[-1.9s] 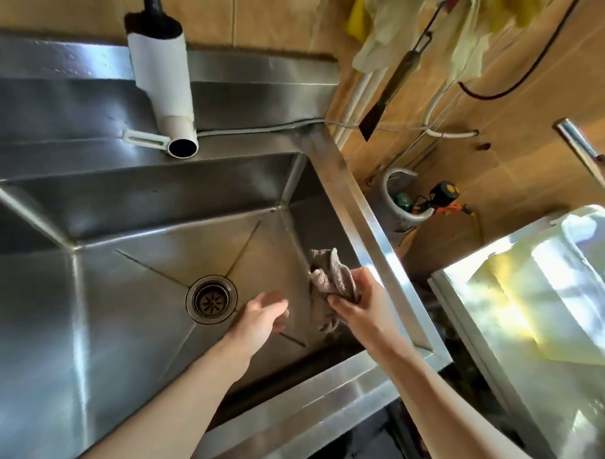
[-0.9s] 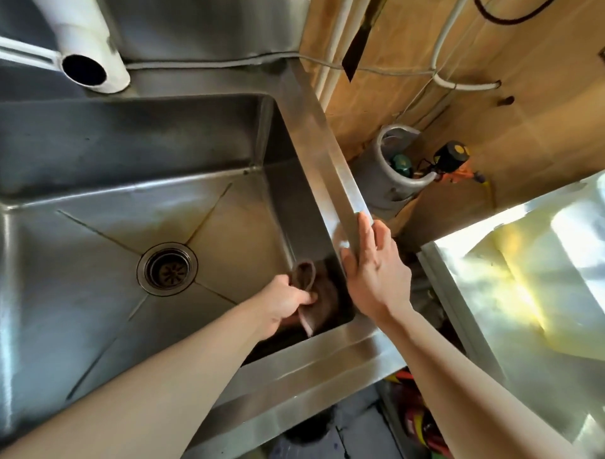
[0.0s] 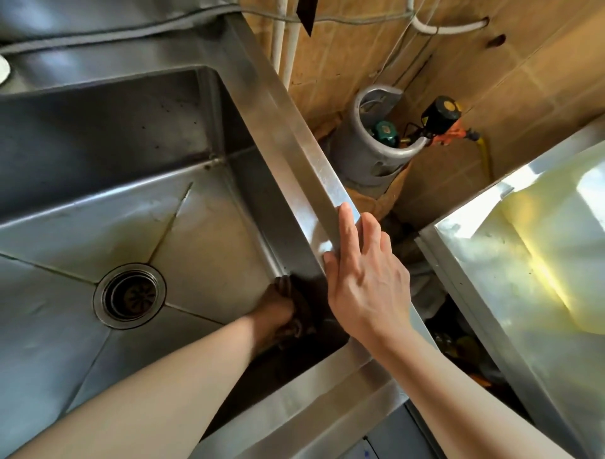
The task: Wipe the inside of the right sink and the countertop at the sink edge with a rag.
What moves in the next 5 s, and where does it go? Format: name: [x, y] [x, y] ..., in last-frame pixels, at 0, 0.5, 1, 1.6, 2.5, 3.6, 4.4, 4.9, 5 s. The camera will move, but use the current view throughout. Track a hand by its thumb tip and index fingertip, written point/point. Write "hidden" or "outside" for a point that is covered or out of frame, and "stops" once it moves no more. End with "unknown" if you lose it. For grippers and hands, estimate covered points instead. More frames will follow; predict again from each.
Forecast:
gray-brown rag: [296, 307] [290, 284] [285, 283] [274, 258] [262, 198] [242, 164] [249, 184] [237, 163] [238, 184]
left hand: [290, 302]/[296, 297] [283, 274]/[288, 254] [284, 272]/[284, 260] [270, 253]/[269, 236] [262, 186]/[252, 173] [247, 162]/[237, 141] [245, 177]/[240, 161] [230, 146]/[225, 137] [233, 167]/[224, 160]
right hand: [326, 249]/[348, 210] [312, 215]/[328, 172] [311, 209]/[328, 173] [309, 209]/[329, 175] [292, 162]/[303, 115] [275, 135]/[291, 86] [276, 139]/[291, 91] [242, 92]/[248, 40] [243, 90]/[250, 37]

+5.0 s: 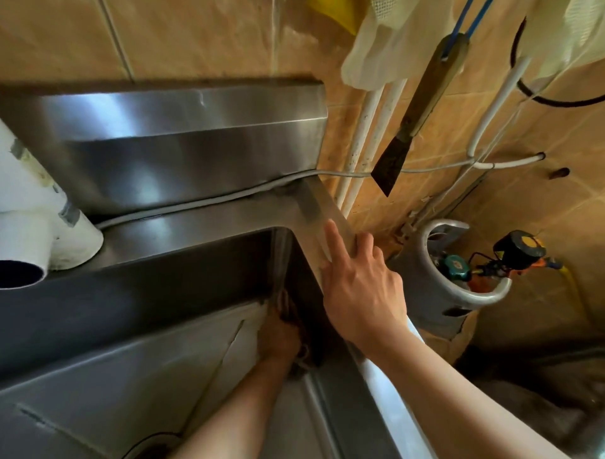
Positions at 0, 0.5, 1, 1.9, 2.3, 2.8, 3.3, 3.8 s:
gray-brown rag: [296, 327] [290, 269] [286, 265] [301, 359] [275, 390] [181, 388] [139, 308] [145, 281]
left hand: [293, 311]/[282, 297] [292, 265]/[289, 251] [277, 271]/[271, 254] [296, 348]/[293, 342] [265, 388]/[271, 360] [164, 388]/[179, 371] [15, 369]/[13, 295] outside/[16, 287]
right hand: [323, 256]/[334, 208] [326, 255]/[336, 210] [326, 253]/[337, 208] [325, 254]/[333, 211] [332, 273]/[335, 232] [179, 428]/[194, 336] [130, 322]/[164, 292] [153, 276]/[172, 264]

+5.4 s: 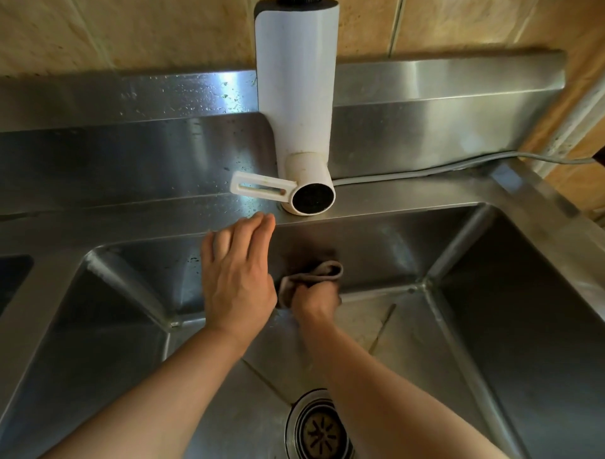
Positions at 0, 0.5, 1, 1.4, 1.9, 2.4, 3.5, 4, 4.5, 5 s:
gray-brown rag: hidden [421, 275] [339, 285] [302, 305] [262, 248] [156, 263] [166, 273] [190, 304] [202, 288] [233, 298]
left hand: [254, 274]/[264, 219] [252, 275]/[262, 220] [257, 274]/[268, 220] [234, 280]/[264, 220] [101, 281]/[116, 224] [69, 267]/[96, 230] [48, 275]/[94, 237] [58, 294]/[94, 245] [58, 294]/[94, 243] [63, 288]/[97, 240]

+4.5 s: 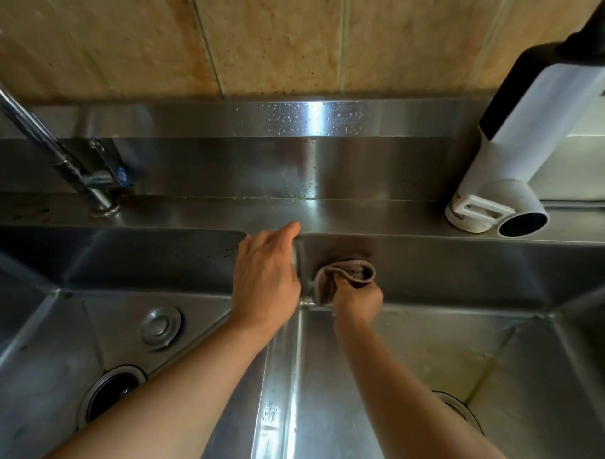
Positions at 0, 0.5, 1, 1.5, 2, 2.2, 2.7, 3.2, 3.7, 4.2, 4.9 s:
gray-brown rag: [340, 277] [359, 290] [385, 298] [437, 309] [326, 313] [320, 319] [445, 319] [511, 340] [476, 345] [445, 332] [382, 359]
left hand: [277, 267]/[294, 229] [279, 263]/[296, 227] [276, 265]/[293, 227] [282, 263]/[296, 225] [282, 265]/[294, 226] [283, 266]/[294, 226] [280, 261]/[293, 223] [282, 271]/[303, 231] [352, 284]/[360, 225] [337, 297]/[353, 240] [265, 393]/[262, 321]
right hand: [335, 275]/[347, 275] [346, 294]/[357, 288] [379, 300]/[382, 296] [430, 308]/[453, 314] [314, 327]/[310, 305] [307, 329]/[307, 313] [443, 335]/[446, 314] [509, 352]/[507, 327] [491, 371]/[477, 341] [437, 337]/[432, 312] [376, 375]/[364, 348]

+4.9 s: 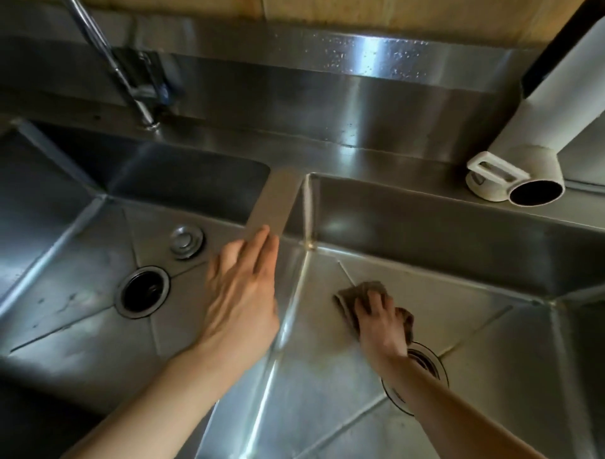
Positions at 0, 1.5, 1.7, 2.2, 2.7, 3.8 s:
gray-brown rag: [370, 306] [322, 265] [313, 302] outside outside [364, 366]
left hand: [259, 299]/[266, 242] [248, 305]/[262, 260] [245, 303]/[258, 258] [225, 367]/[244, 297] [301, 407]/[327, 359] [313, 350]/[328, 317]
right hand: [361, 318]/[356, 294] [316, 272]/[309, 248] [308, 316]/[291, 292] outside outside [369, 386]/[359, 373]

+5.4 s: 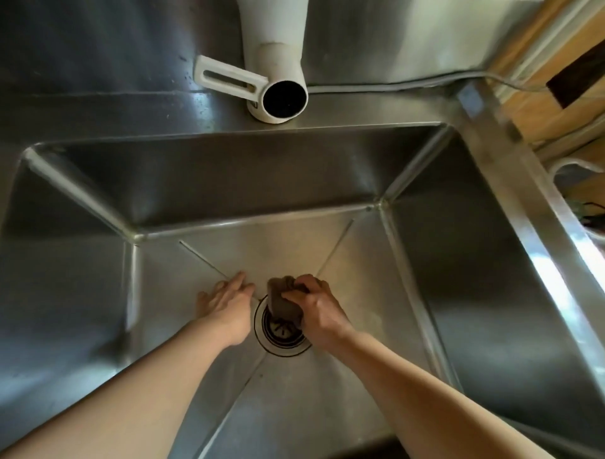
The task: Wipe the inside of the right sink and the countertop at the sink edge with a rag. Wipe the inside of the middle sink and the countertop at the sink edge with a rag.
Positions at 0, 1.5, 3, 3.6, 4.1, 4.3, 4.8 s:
gray-brown rag: [286, 298] [368, 399] [345, 327] [317, 361] [237, 424] outside hidden
left hand: [235, 310]/[255, 278] [220, 352]/[244, 305] [208, 351]/[233, 299] [105, 400]/[138, 308] outside unknown
right hand: [294, 314]/[278, 291] [367, 369]/[389, 350] [345, 329]/[336, 286] [330, 349]/[330, 306] [247, 409]/[262, 344] [92, 447]/[131, 361] unknown

